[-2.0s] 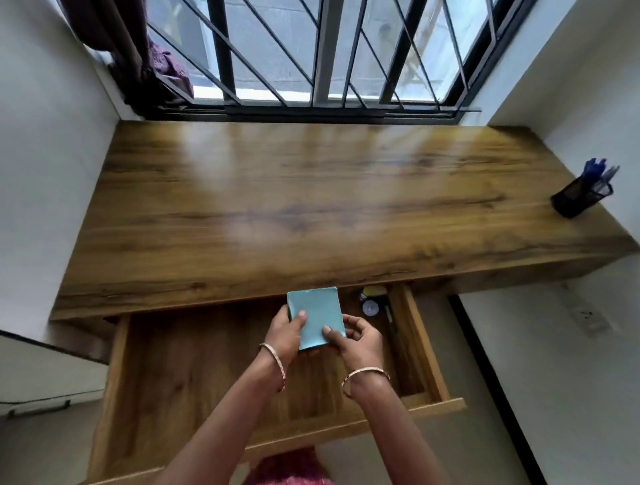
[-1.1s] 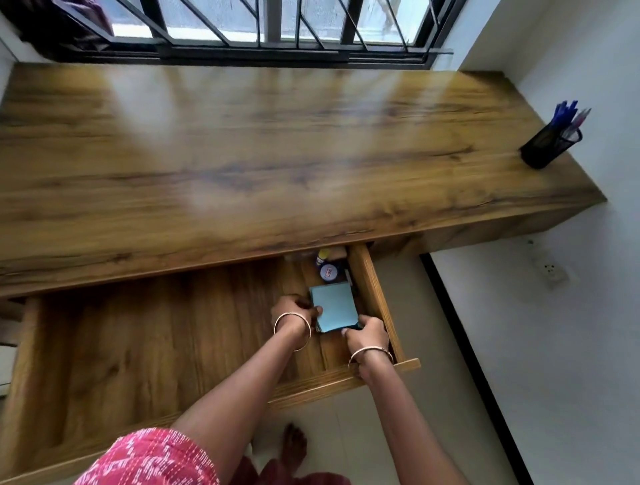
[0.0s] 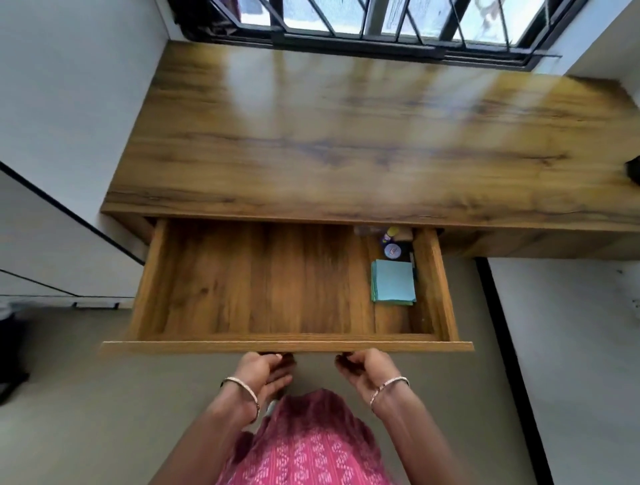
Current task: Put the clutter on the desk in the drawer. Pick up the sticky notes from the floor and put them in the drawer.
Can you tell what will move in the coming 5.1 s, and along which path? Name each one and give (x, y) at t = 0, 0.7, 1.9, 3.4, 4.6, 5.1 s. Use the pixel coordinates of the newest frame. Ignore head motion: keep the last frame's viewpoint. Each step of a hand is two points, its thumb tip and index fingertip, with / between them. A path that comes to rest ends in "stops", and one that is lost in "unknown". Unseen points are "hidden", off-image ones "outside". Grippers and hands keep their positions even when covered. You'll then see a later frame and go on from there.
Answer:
wooden desk drawer: (292, 288) (291, 247) hidden hidden hidden hidden
left hand: (279, 362)/(288, 358) (282, 268)/(290, 263) (372, 305)/(379, 308) outside outside outside
right hand: (349, 364)/(348, 351) (345, 269)/(342, 260) (413, 336)/(412, 324) outside outside outside

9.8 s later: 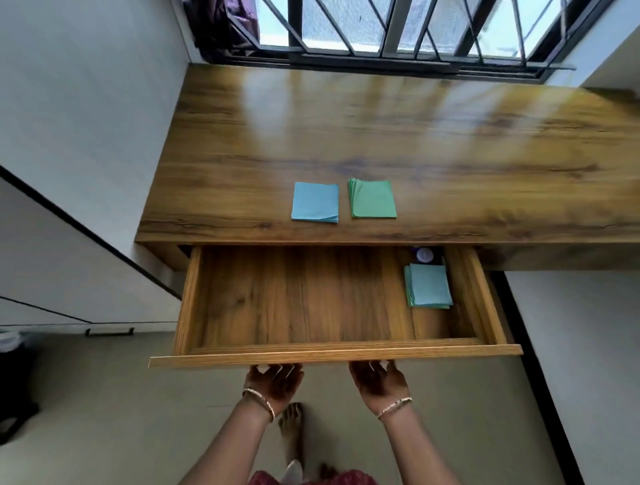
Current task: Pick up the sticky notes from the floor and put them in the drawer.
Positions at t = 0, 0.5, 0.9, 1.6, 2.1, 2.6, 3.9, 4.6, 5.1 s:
green sticky note pad: (372, 199) (372, 199) (372, 199) (370, 197) (365, 189) (362, 193) (439, 296) stops
left hand: (259, 356)/(287, 356) (293, 406)/(315, 422) (310, 258)/(308, 267) (335, 211)/(290, 197) (308, 196)/(309, 194) (338, 194)/(348, 185) (421, 302)/(417, 297) (371, 308)/(374, 310) (356, 385)/(364, 396)
right hand: (383, 353)/(367, 351) (387, 402)/(368, 413) (411, 266)/(404, 269) (358, 204)/(392, 200) (367, 199)/(364, 194) (367, 199)/(385, 187) (451, 304)/(458, 293) (432, 320)/(431, 322) (401, 405)/(401, 404)

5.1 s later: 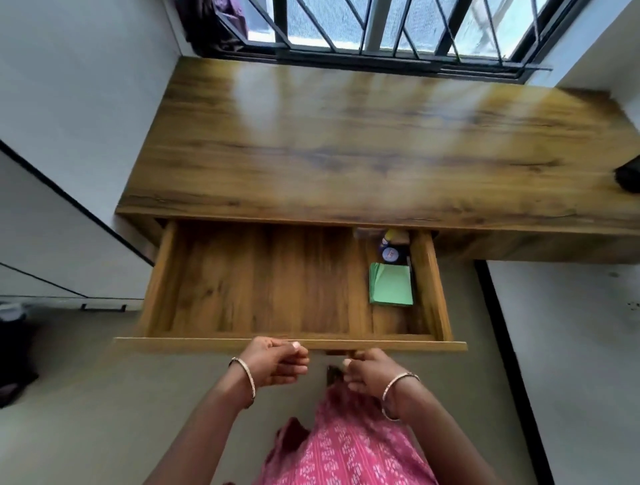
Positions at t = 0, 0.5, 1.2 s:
wooden desk drawer: (293, 288) (291, 282) (298, 238)
left hand: (300, 345)/(307, 355) (272, 339)/(268, 329) (287, 256)/(272, 249)
right hand: (343, 367)/(343, 366) (328, 343)/(340, 337) (330, 259)/(340, 252)

